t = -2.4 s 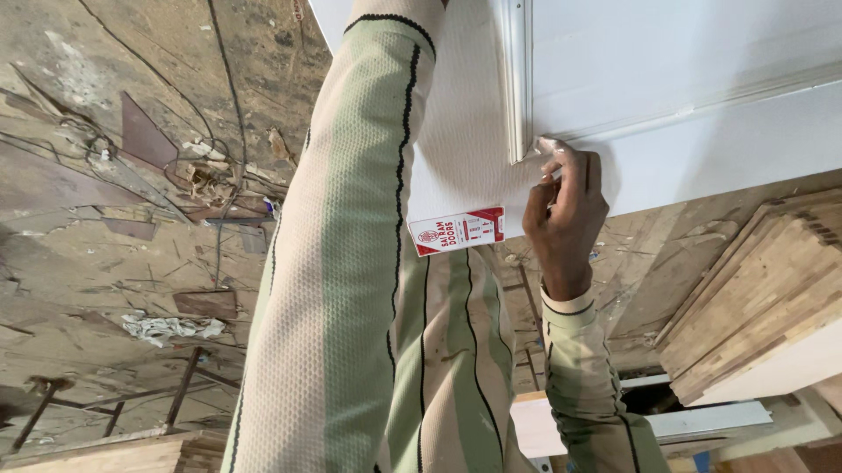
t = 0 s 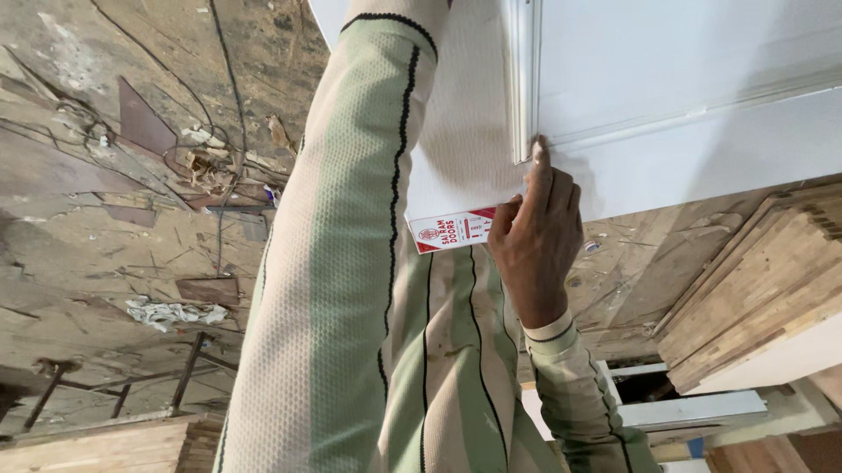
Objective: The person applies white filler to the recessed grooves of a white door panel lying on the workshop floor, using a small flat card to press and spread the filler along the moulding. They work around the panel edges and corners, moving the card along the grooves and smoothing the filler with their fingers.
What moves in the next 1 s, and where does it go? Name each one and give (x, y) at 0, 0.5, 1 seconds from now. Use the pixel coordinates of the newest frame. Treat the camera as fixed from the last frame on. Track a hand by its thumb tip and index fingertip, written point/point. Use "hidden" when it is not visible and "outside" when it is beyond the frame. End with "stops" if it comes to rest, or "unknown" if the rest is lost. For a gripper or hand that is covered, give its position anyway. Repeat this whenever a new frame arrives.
right hand: (526, 196)/(545, 141) (535, 200)/(558, 150) (592, 189)/(607, 144)

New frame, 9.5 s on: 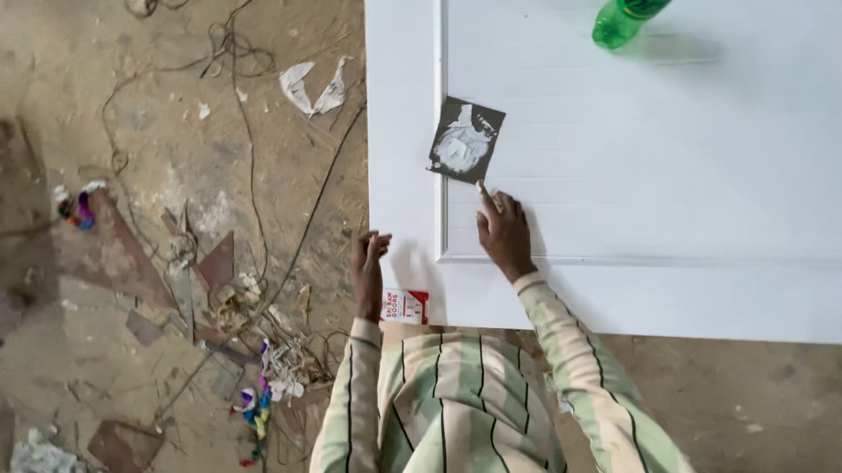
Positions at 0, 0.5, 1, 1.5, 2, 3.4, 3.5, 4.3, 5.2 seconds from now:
left hand: (375, 237)/(380, 232) (395, 279)/(401, 275) (375, 258)/(372, 252) (371, 244)/(371, 253) stops
right hand: (477, 216)/(481, 189) (470, 179)/(470, 172) (474, 194)/(472, 180) (464, 258)/(450, 235) (453, 266)/(446, 237) (460, 247)/(450, 223) (461, 246)/(452, 222) (461, 241)/(448, 220) (428, 258)/(436, 236)

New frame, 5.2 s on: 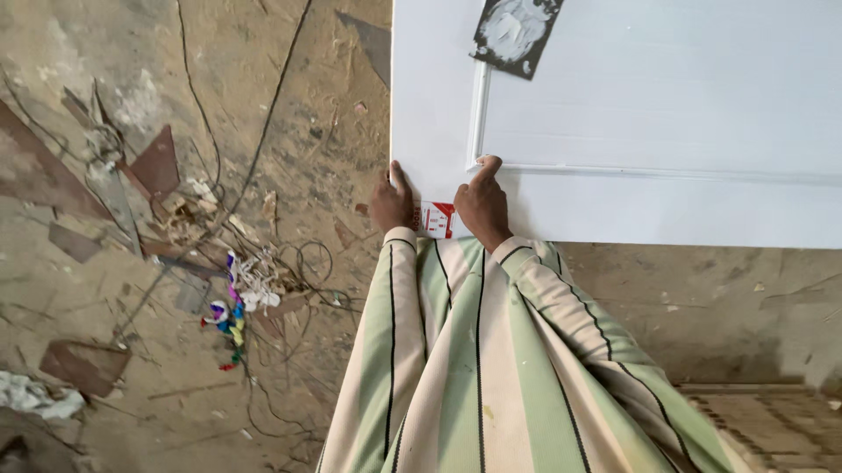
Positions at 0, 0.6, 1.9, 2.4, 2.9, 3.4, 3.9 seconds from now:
right hand: (469, 184)/(481, 159) (495, 184)/(499, 163) (507, 167)/(510, 148) (481, 184)/(484, 152) (496, 185)/(499, 165) (503, 181)/(500, 159) (506, 165)/(493, 156)

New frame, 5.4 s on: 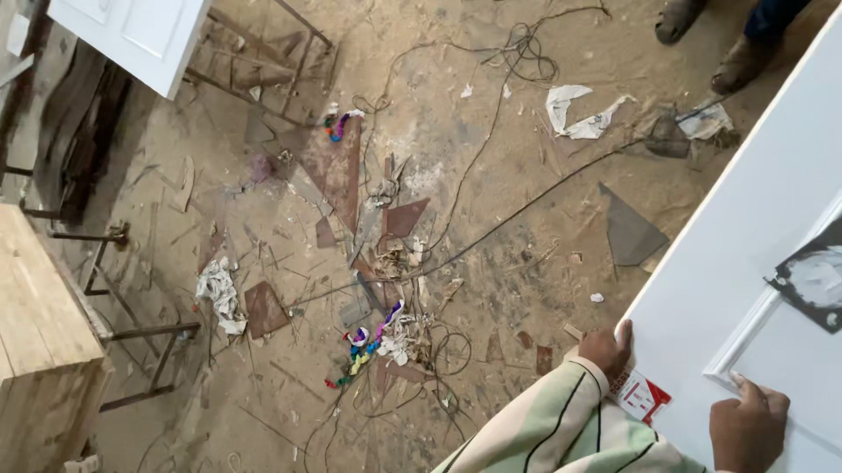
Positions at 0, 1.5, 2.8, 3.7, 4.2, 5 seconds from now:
left hand: (638, 309)/(621, 340) (638, 327)/(626, 336) (639, 331)/(628, 338) (633, 329)/(625, 337) (627, 331)/(618, 340) (616, 332)/(610, 351)
right hand: (740, 401)/(732, 380) (732, 418)/(742, 380) (737, 443)/(737, 402) (679, 415)/(683, 384) (675, 411)/(734, 399) (698, 430)/(724, 405)

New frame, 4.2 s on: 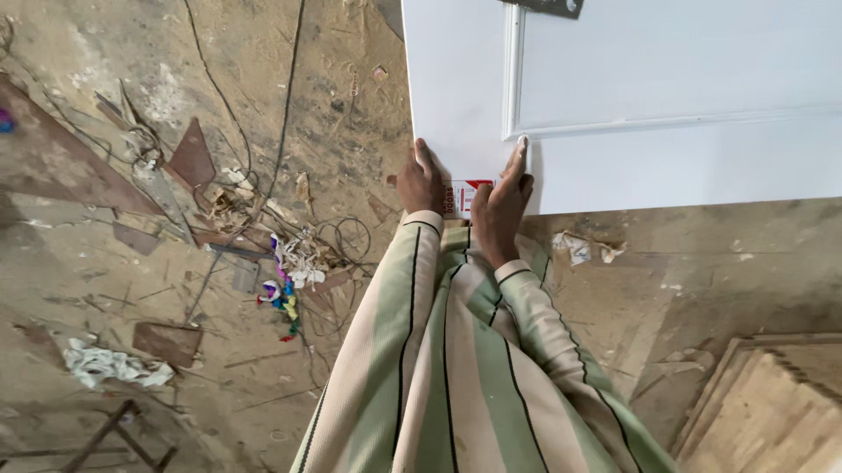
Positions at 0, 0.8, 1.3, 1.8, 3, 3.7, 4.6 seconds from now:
left hand: (420, 140)/(425, 149) (410, 150)/(423, 165) (409, 157)/(419, 174) stops
right hand: (491, 185)/(523, 142) (516, 184)/(521, 151) (512, 177)/(501, 148) (513, 181)/(508, 158) (514, 184)/(507, 153) stops

